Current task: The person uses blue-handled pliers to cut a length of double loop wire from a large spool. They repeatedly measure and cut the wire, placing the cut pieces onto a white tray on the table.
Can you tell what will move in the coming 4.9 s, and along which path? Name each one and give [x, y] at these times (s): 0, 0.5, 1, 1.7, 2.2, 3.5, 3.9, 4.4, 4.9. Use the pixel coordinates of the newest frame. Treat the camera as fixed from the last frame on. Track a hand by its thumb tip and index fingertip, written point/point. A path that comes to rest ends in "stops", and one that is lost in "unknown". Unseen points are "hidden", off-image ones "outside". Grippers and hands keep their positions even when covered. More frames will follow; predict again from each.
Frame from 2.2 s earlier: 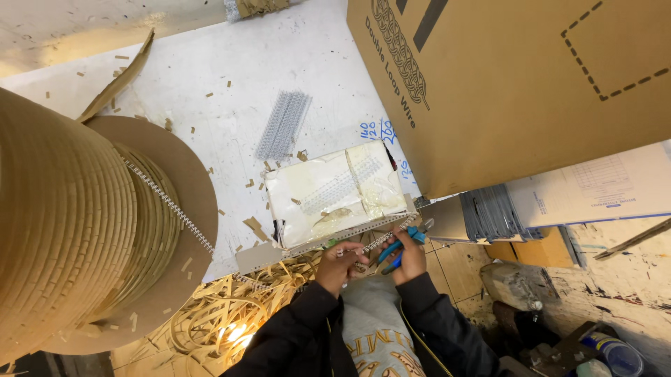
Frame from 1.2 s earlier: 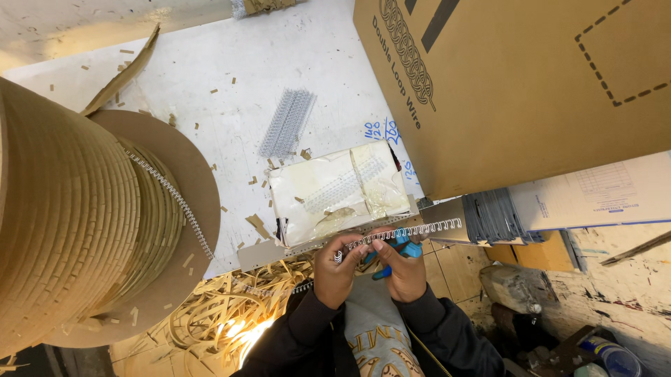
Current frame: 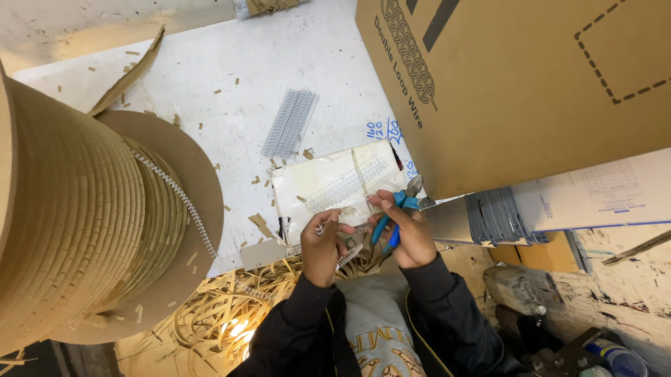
blue-handled pliers: [399, 206] [395, 199] [387, 207] [415, 226] [416, 227] [354, 251] [355, 251] [404, 235] [414, 231]
left hand: [333, 215]/[340, 210] [315, 218]/[314, 205] [320, 225]/[335, 219] [351, 261]/[341, 254] [335, 263]/[338, 266] [336, 243]/[343, 247] [351, 235]/[348, 247] [347, 233]/[348, 239] [348, 239]/[348, 239]
right hand: [384, 203]/[378, 193] [378, 197]/[374, 186] [364, 213]/[361, 210] [398, 216]/[402, 222] [403, 216]/[407, 219] [358, 260]/[355, 244] [349, 259]/[356, 261] [392, 225]/[390, 234] [401, 218]/[399, 225]

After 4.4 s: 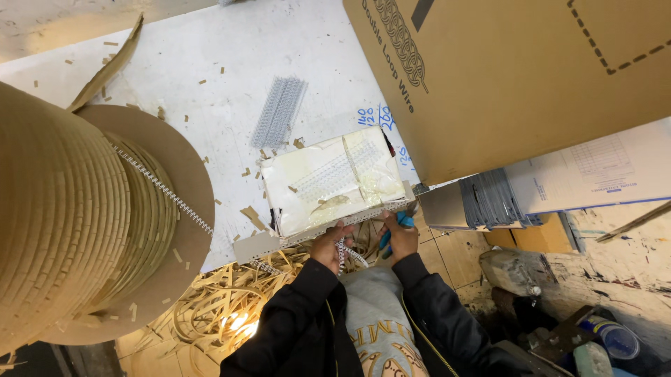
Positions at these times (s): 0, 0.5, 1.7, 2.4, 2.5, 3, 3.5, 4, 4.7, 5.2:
blue-handled pliers: [398, 223] [408, 219] [409, 217] [416, 200] [405, 195] [386, 184] [374, 219] [366, 260] [366, 267] [379, 265]
long strand of white double loop wire: [190, 213] [190, 212] [190, 212] [190, 210] [188, 210] [189, 211] [188, 210] [191, 209] [185, 205] [188, 197]
cut piece of white loop wire: [367, 215] [367, 217] [368, 217] [353, 196] [349, 192] [335, 184] hidden hidden hidden hidden
left hand: [341, 224]/[342, 229] [342, 230]/[342, 230] [340, 227]/[342, 227] [328, 221]/[329, 211] [322, 217]/[323, 206] [312, 220]/[303, 202] [314, 225]/[333, 217] [323, 239]/[352, 239] [332, 279]/[339, 274] [319, 281]/[326, 282]
right hand: [386, 214]/[384, 223] [395, 206]/[393, 214] [404, 201]/[402, 210] [401, 187]/[394, 184] [390, 186]/[381, 182] [367, 181]/[362, 172] [346, 230]/[347, 223] [343, 273]/[349, 266] [347, 276]/[345, 276] [359, 274]/[357, 270]

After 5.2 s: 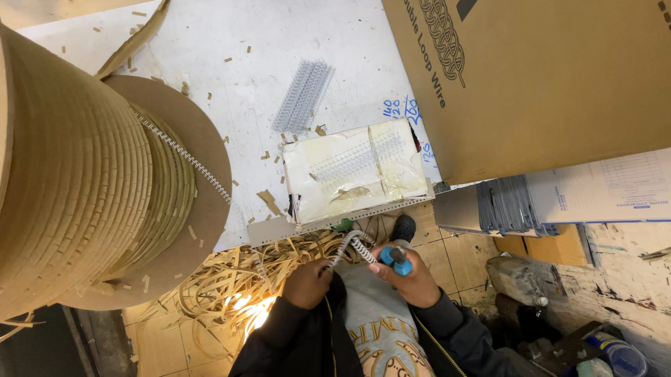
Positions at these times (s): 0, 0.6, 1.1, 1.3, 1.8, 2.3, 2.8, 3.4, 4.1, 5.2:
blue-handled pliers: [395, 260] [429, 235] [423, 218] [422, 215] [426, 216] [427, 217] [363, 238] [362, 241] [430, 219] [378, 241]
long strand of white double loop wire: [207, 176] [203, 201] [203, 201] [201, 203] [200, 205] [201, 206] [201, 206] [202, 206] [207, 196] [199, 211]
left hand: [330, 270]/[337, 272] [387, 258]/[390, 246] [345, 242]/[352, 246] [342, 235]/[348, 245] [340, 222]/[346, 240] [344, 225]/[348, 244] [346, 224]/[354, 231] [356, 219]/[355, 239] [363, 237]/[364, 230] [355, 213]/[373, 216]
right hand: [374, 268]/[372, 263] [415, 223]/[417, 227] [408, 204]/[411, 209] [409, 202]/[411, 207] [416, 203]/[415, 209] [418, 203]/[418, 208] [363, 248]/[363, 234] [354, 246]/[364, 253] [417, 206]/[415, 212] [347, 254]/[351, 250]

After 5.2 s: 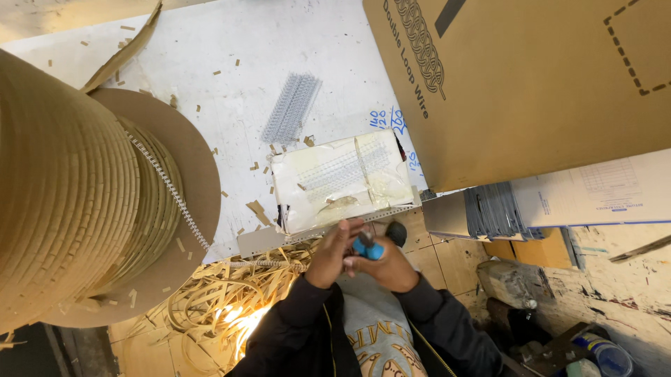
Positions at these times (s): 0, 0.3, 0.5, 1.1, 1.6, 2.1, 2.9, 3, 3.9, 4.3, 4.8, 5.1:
blue-handled pliers: [367, 246] [398, 231] [417, 221] [416, 219] [371, 243] [352, 241] [413, 220] [414, 221] [406, 188] [379, 240] [419, 221] [414, 221]
cut piece of white loop wire: hidden hidden hidden hidden hidden hidden [369, 217] [370, 217] [347, 180] hidden hidden hidden
left hand: [344, 219]/[362, 221] [363, 240]/[364, 250] [348, 255]/[347, 263] [333, 232]/[335, 246] [339, 232]/[346, 233] [341, 228]/[349, 236] [347, 229]/[350, 229] [348, 229]/[350, 229] [321, 212]/[313, 193] [353, 227]/[369, 226] [347, 255]/[347, 265] [334, 240]/[338, 254]
right hand: [337, 260]/[341, 256] [384, 221]/[383, 229] [400, 210]/[404, 217] [400, 204]/[402, 211] [359, 246]/[363, 252] [342, 245]/[353, 253] [405, 203]/[400, 212] [407, 203]/[403, 211] [394, 176]/[383, 173] [342, 257]/[348, 249] [402, 206]/[407, 212] [398, 207]/[403, 213]

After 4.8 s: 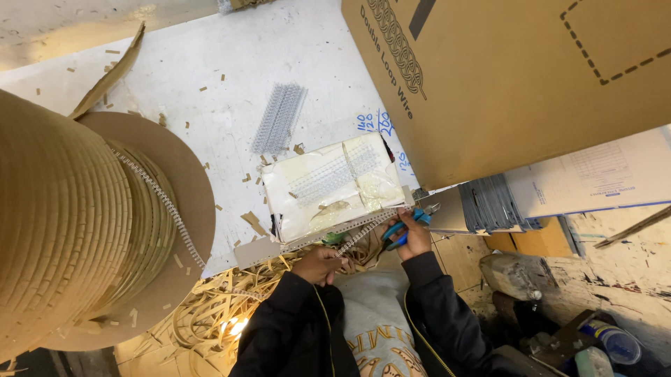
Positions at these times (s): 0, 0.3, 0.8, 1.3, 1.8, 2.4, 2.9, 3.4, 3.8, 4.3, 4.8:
blue-handled pliers: [413, 221] [409, 222] [376, 243] [349, 245] [349, 245] [386, 236] [411, 223] [398, 198] [395, 194] [389, 236] [404, 226]
long strand of white double loop wire: [186, 236] [185, 239] [189, 221] [190, 220] [190, 220] [191, 220] [189, 220] [184, 221] [185, 221] [189, 224] [188, 216]
cut piece of white loop wire: hidden hidden hidden hidden hidden [361, 224] [373, 229] [339, 191] hidden hidden hidden
left hand: [343, 260]/[344, 271] [330, 246]/[335, 260] [333, 238]/[344, 243] [336, 239]/[343, 244] [336, 236]/[337, 240] [341, 231]/[342, 233] [343, 241]/[349, 238] [312, 214]/[310, 200] [312, 221]/[326, 213] [356, 227]/[358, 237] [351, 250]/[349, 267]
right hand: [396, 207]/[401, 213] [392, 209]/[397, 215] [360, 243]/[364, 258] [349, 256]/[347, 252] [345, 251]/[346, 254] [369, 230]/[372, 242] [398, 212]/[398, 221] [380, 188]/[373, 185] [375, 194]/[371, 191] [367, 234]/[368, 233] [383, 222]/[386, 221]

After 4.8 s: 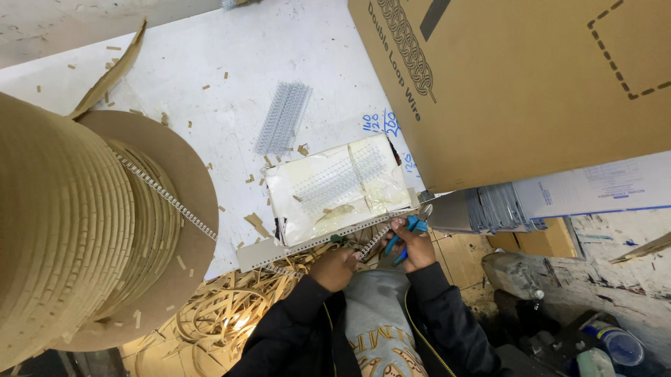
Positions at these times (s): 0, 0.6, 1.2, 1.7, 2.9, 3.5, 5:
long strand of white double loop wire: [192, 218] [189, 232] [192, 215] [192, 210] [192, 221] [193, 207] [194, 201]
left hand: [357, 252]/[354, 270] [336, 279]/[323, 296] [339, 247]/[333, 268] [332, 236]/[334, 257] [331, 254]/[316, 273] [334, 240]/[331, 264] [341, 235]/[344, 233]
right hand: [389, 223]/[391, 222] [390, 223]/[395, 225] [401, 211]/[407, 213] [403, 212]/[411, 213] [399, 211]/[403, 214] [389, 228]/[391, 230] [407, 210]/[401, 219]

